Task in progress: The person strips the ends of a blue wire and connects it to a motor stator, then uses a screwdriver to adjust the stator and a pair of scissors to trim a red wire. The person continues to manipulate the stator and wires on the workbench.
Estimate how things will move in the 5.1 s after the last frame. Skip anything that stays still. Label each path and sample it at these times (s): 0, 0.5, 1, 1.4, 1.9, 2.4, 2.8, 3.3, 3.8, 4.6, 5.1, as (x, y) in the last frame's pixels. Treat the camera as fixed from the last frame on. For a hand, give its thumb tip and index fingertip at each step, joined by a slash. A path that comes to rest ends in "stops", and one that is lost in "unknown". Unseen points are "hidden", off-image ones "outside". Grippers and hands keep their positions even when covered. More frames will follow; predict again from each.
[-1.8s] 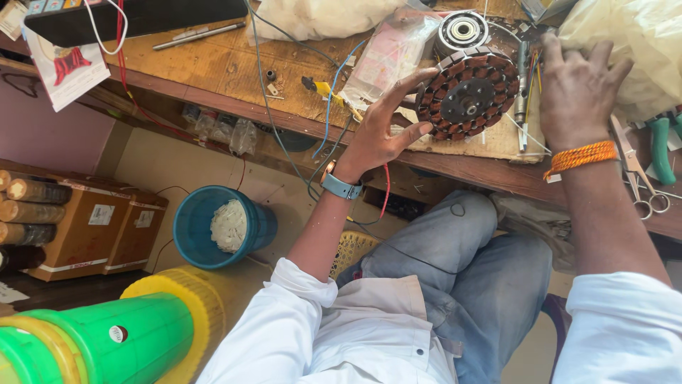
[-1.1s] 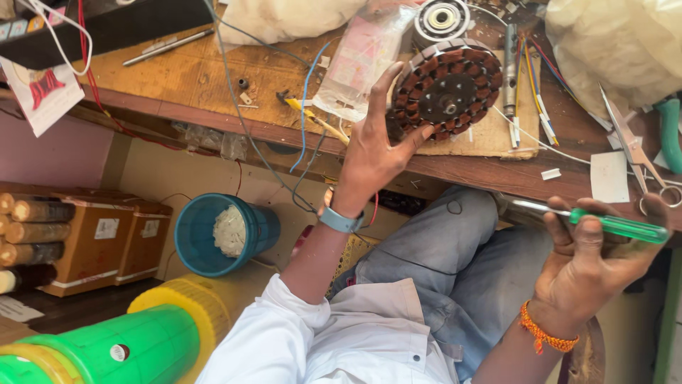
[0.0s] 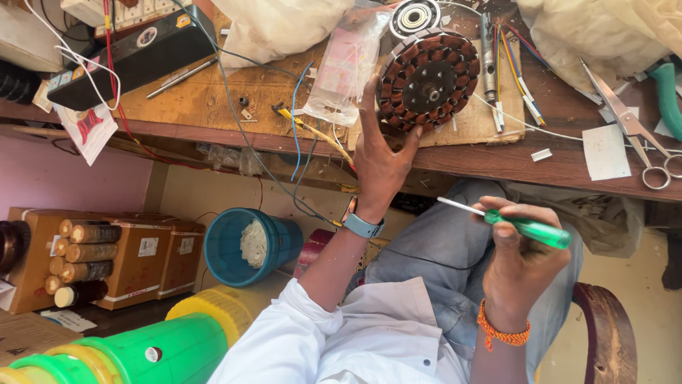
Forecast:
green-handled screwdriver: (509, 223) (480, 163) (465, 172) (470, 178) (469, 165) (467, 164) (440, 171) (467, 165) (474, 164) (468, 165) (472, 161)
left hand: (422, 129)/(370, 77) (412, 120)/(390, 88) (413, 134)/(393, 91) (419, 132)/(386, 86) (417, 124)/(400, 89) (416, 126)/(402, 102) (415, 128)/(401, 106) (419, 126)/(406, 109) (419, 126)/(405, 105) (420, 126)/(405, 108) (422, 130)/(407, 112)
right hand: (499, 220)/(505, 207) (463, 157)/(493, 150) (448, 166)/(466, 165) (453, 173)/(474, 170) (453, 159)/(473, 158) (450, 157)/(470, 156) (425, 160)/(439, 157) (449, 155)/(465, 152) (456, 155)/(473, 151) (449, 157)/(468, 152) (451, 151)/(470, 148)

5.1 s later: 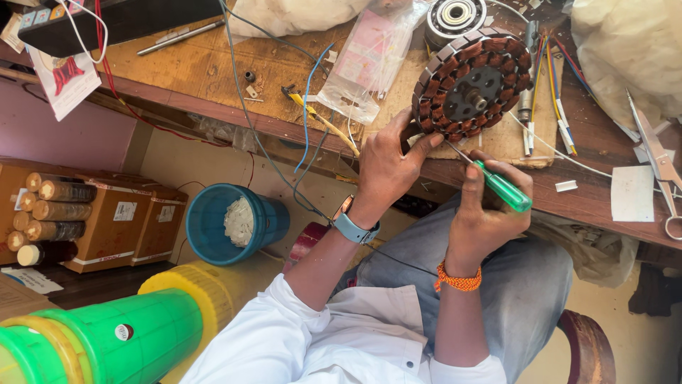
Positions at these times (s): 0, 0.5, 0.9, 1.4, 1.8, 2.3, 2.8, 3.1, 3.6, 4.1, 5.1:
copper-wound motor stator: (472, 84) (476, 85) (473, 81) (468, 81) (468, 81) (456, 80) (447, 78) (452, 82) (459, 90) stops
green-handled screwdriver: (490, 178) (597, 201) (572, 114) stops
metal scissors: (661, 165) (661, 165) (661, 165) (661, 165) (661, 165) (661, 165) (661, 165) (654, 153) outside (484, 323) (391, 192)
left hand: (440, 135)/(426, 112) (442, 133)/(427, 103) (444, 132)/(409, 60) (410, 131)/(403, 107) (429, 115)/(394, 64) (416, 108)/(402, 55) (401, 98)/(395, 49) (411, 100)/(404, 52) (450, 150)/(406, 149) (420, 137)/(426, 138) (422, 196)/(436, 205)
right hand: (470, 164)/(488, 163) (552, 176)/(567, 169) (646, 129)/(652, 128) (596, 219)/(588, 217) (489, 183)/(505, 178) (433, 221)/(439, 222) (602, 131)/(614, 131) (665, 166)/outside (674, 283)/outside (493, 297)/(490, 291) (458, 192)/(456, 183)

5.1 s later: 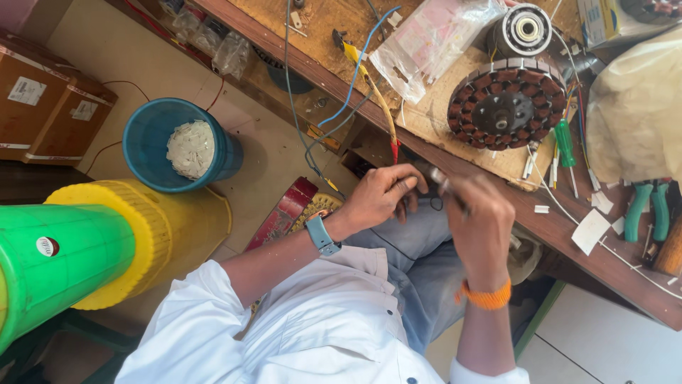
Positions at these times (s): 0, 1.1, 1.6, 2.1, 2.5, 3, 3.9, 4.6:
metal scissors: (439, 181) (464, 195) (454, 179) (441, 181) (453, 219) (503, 259) (521, 258) (500, 180)
left hand: (416, 182)/(424, 192) (411, 150)/(416, 163) (409, 153)/(413, 167) (410, 157)/(414, 169) (398, 115)/(403, 103) (467, 192)/(429, 176) (447, 192)/(456, 198) (437, 193)/(445, 204)
right hand: (452, 189)/(454, 180) (446, 177)/(454, 176) (441, 169)/(445, 164) (435, 169)/(439, 162) (438, 209)/(446, 202) (476, 243)/(483, 240) (486, 239)/(490, 232) (481, 180)/(483, 168)

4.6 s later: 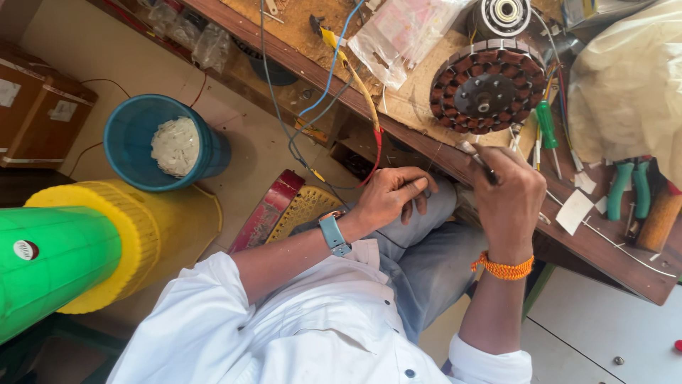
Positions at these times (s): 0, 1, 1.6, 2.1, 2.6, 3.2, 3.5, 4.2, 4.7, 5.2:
copper-wound motor stator: (488, 87) (488, 87) (488, 87) (488, 87) (488, 87) (488, 87) (488, 87) (460, 88) (454, 77) (458, 68)
metal scissors: (478, 160) (497, 243) (472, 188) (462, 166) (448, 172) (535, 188) (594, 169) (571, 145) stops
left hand: (424, 180)/(433, 192) (397, 171)/(435, 141) (420, 155)/(422, 169) (416, 161)/(419, 176) (417, 164)/(422, 179) (409, 133)/(410, 143) (427, 30)/outside (470, 85)/(531, 40) (442, 88)/(418, 56) (504, 58)/(508, 24)
right hand: (466, 165)/(468, 154) (483, 238)/(491, 229) (462, 187)/(470, 177) (456, 167)/(460, 158) (444, 172)/(453, 168) (511, 185)/(518, 179) (580, 206)/(605, 190) (488, 330)/(499, 319) (501, 329)/(510, 316) (492, 332)/(494, 310)

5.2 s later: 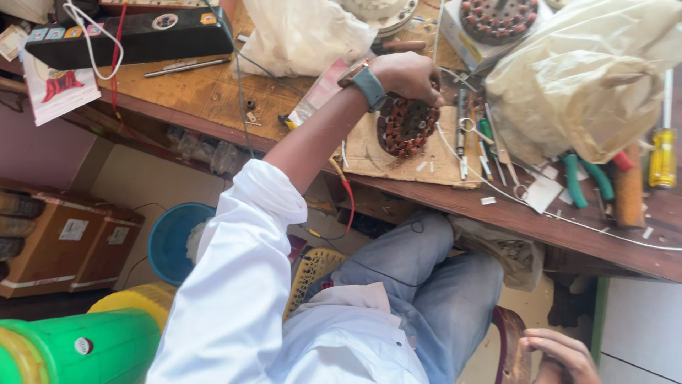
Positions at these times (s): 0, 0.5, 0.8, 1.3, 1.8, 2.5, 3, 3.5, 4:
copper-wound motor stator: (408, 122) (400, 110) (404, 136) (402, 144) (411, 129) (412, 139) stops
left hand: (441, 105)/(438, 81) (400, 117)/(374, 89) (405, 144)/(380, 114) (417, 153)/(395, 82) (427, 144)/(384, 85) (419, 177)/(380, 114) (422, 187)/(388, 125) (417, 189)/(388, 131) (414, 189)/(385, 130)
right hand: (533, 360)/(526, 334) (531, 333)/(536, 314) (519, 318)/(509, 320) (504, 317)/(492, 304) (497, 309)/(484, 295) (459, 124)/(456, 129) (421, 129)/(437, 133) (427, 147)/(434, 140) (415, 138)/(426, 135)

